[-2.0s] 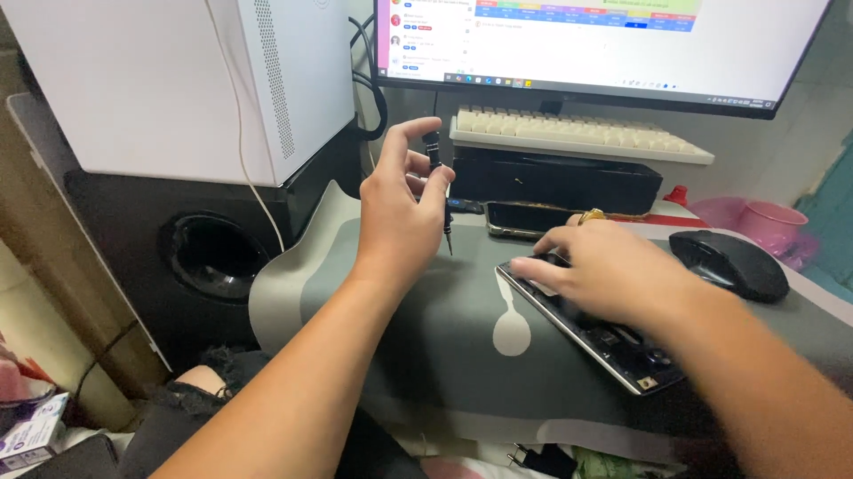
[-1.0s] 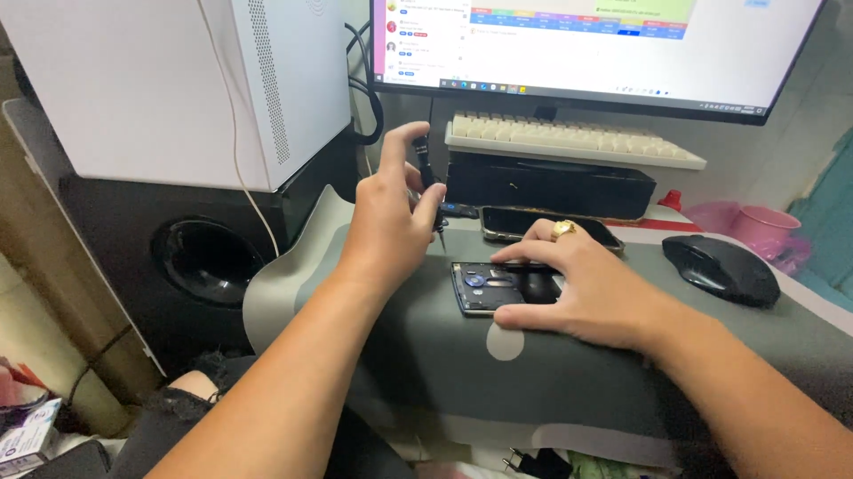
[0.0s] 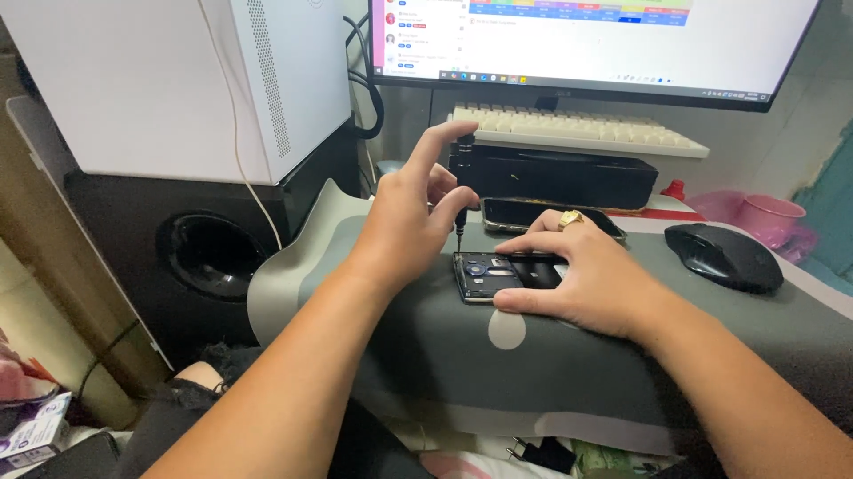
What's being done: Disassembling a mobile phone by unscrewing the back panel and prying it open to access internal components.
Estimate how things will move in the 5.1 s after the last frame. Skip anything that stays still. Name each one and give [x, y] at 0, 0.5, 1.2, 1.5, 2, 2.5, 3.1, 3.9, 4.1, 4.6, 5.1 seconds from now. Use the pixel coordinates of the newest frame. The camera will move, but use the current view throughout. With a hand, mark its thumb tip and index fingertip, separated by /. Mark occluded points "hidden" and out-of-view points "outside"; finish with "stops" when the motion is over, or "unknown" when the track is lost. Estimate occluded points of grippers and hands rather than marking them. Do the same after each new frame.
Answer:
black precision screwdriver: [462, 190] [457, 190] [462, 188] [460, 187] [425, 170] [392, 157] [450, 187] [469, 188] stops
left hand: [463, 195]/[476, 131] [465, 177]/[462, 130] [463, 188]/[469, 127] [465, 196]/[463, 124] [431, 179]/[418, 148] [407, 158]/[391, 140] [461, 196]/[439, 124] [469, 190]/[472, 123] [469, 187]/[467, 125] [463, 190]/[463, 124] [462, 194]/[460, 121]

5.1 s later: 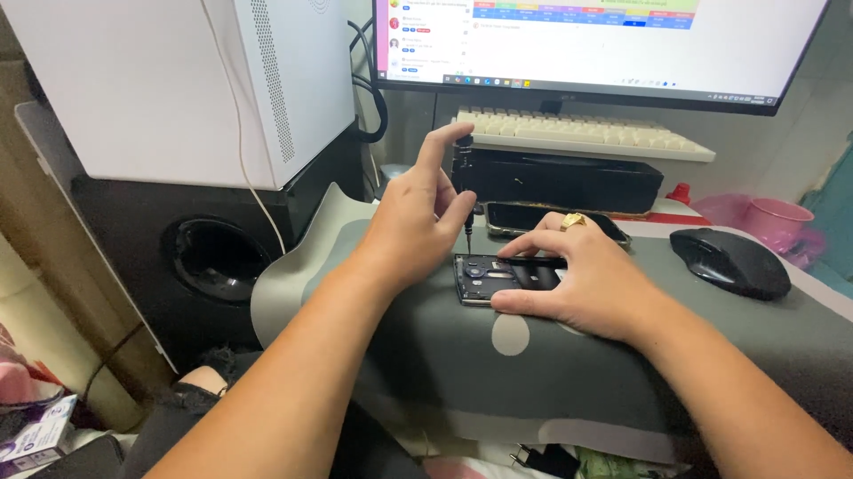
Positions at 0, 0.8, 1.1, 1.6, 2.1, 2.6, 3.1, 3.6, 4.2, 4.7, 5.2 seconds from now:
black precision screwdriver: [467, 193] [432, 180] [419, 166] [484, 197] [492, 198] [511, 203] [508, 197] [508, 197] [433, 181] [419, 167] [484, 198]
left hand: [466, 199]/[464, 126] [440, 193]/[433, 174] [431, 177]/[418, 155] [501, 215]/[470, 131] [499, 215]/[485, 132] [509, 206]/[520, 131] [503, 208]/[517, 129] [510, 214]/[514, 130] [443, 188]/[436, 171] [431, 173]/[422, 154] [494, 213]/[477, 133]

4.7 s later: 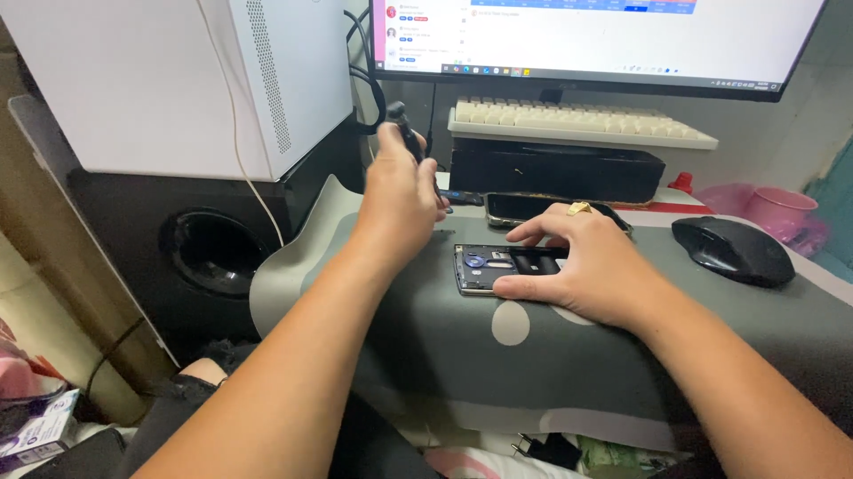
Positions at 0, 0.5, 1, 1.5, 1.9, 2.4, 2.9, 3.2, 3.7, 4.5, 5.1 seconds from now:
black precision screwdriver: [417, 157] [482, 187] [468, 191] [481, 192] [481, 191] [481, 190] [480, 189] [478, 189] [478, 189] [463, 188] [463, 185]
left hand: [429, 164]/[419, 145] [493, 203]/[475, 121] [475, 200]/[463, 121] [484, 207]/[484, 123] [486, 191]/[487, 122] [481, 195]/[482, 120] [479, 196]/[479, 119] [478, 197]/[476, 120] [482, 205]/[476, 118] [468, 199]/[467, 158] [469, 198]/[465, 156]

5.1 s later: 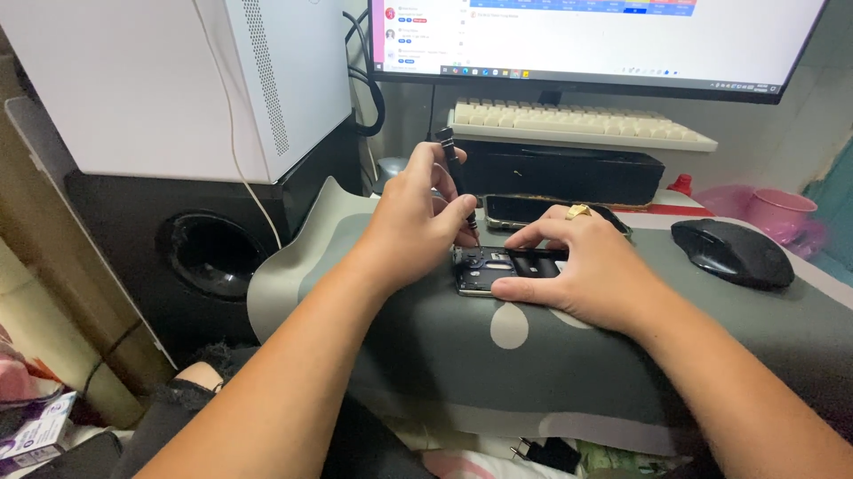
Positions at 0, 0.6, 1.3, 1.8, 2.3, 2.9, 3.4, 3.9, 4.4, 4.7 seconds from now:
black precision screwdriver: [461, 188] [404, 173] [454, 184] [495, 198] [514, 199] [513, 197] [515, 197] [512, 196] [502, 188] [476, 182]
left hand: [467, 200]/[463, 158] [416, 191]/[399, 160] [457, 197]/[431, 122] [503, 221]/[489, 133] [518, 233]/[529, 138] [510, 198]/[523, 132] [512, 208]/[526, 129] [510, 211]/[522, 129] [507, 211]/[499, 113] [486, 202]/[464, 108]

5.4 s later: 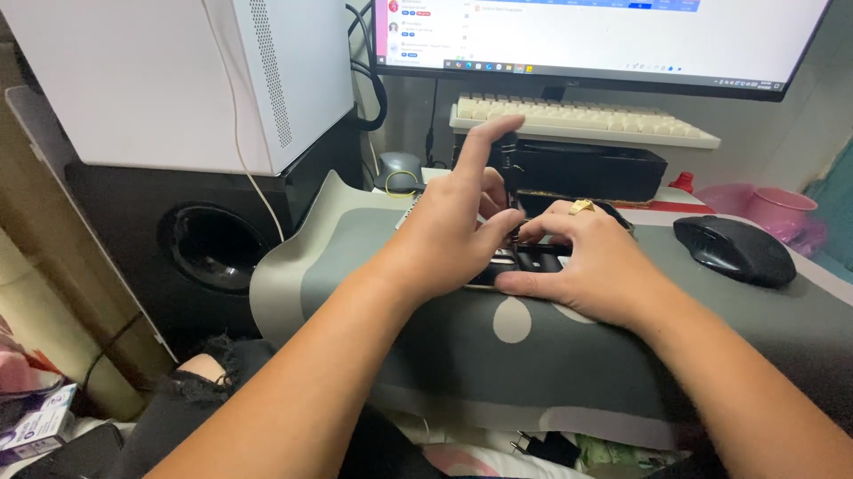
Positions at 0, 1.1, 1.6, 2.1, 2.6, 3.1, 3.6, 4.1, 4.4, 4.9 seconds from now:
black precision screwdriver: [512, 193] [450, 155] [428, 171] [460, 167] [515, 198] [525, 205] stops
left hand: [515, 218]/[520, 125] [461, 172]/[428, 96] [441, 187]/[429, 155] [469, 181]/[449, 125] [527, 229]/[528, 139] [552, 230]/[556, 146] [514, 191]/[555, 122] [517, 196]/[555, 127] [534, 189]/[555, 134] [521, 191]/[546, 125]
right hand: [500, 284]/[511, 248] [498, 282]/[506, 249] [494, 287]/[512, 244] [500, 295]/[506, 242] [510, 287]/[506, 262] [509, 290]/[512, 269] [505, 288]/[529, 267] [506, 287]/[530, 269] [508, 287]/[511, 258] [507, 288]/[507, 252]

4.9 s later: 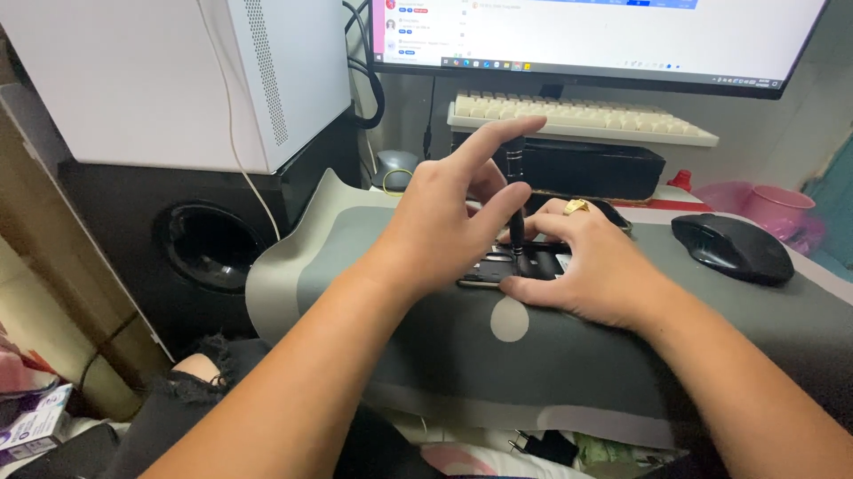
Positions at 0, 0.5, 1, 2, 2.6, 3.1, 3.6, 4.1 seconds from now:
black precision screwdriver: [516, 202] [514, 205] [515, 204] [417, 162] [402, 150] [454, 192] [463, 191] [467, 192]
left hand: [518, 189]/[543, 123] [519, 186]/[541, 129] [524, 186]/[543, 126] [434, 157]/[417, 160] [418, 139]/[404, 135] [468, 192]/[454, 123] [470, 192]/[476, 127] [486, 203]/[482, 131]

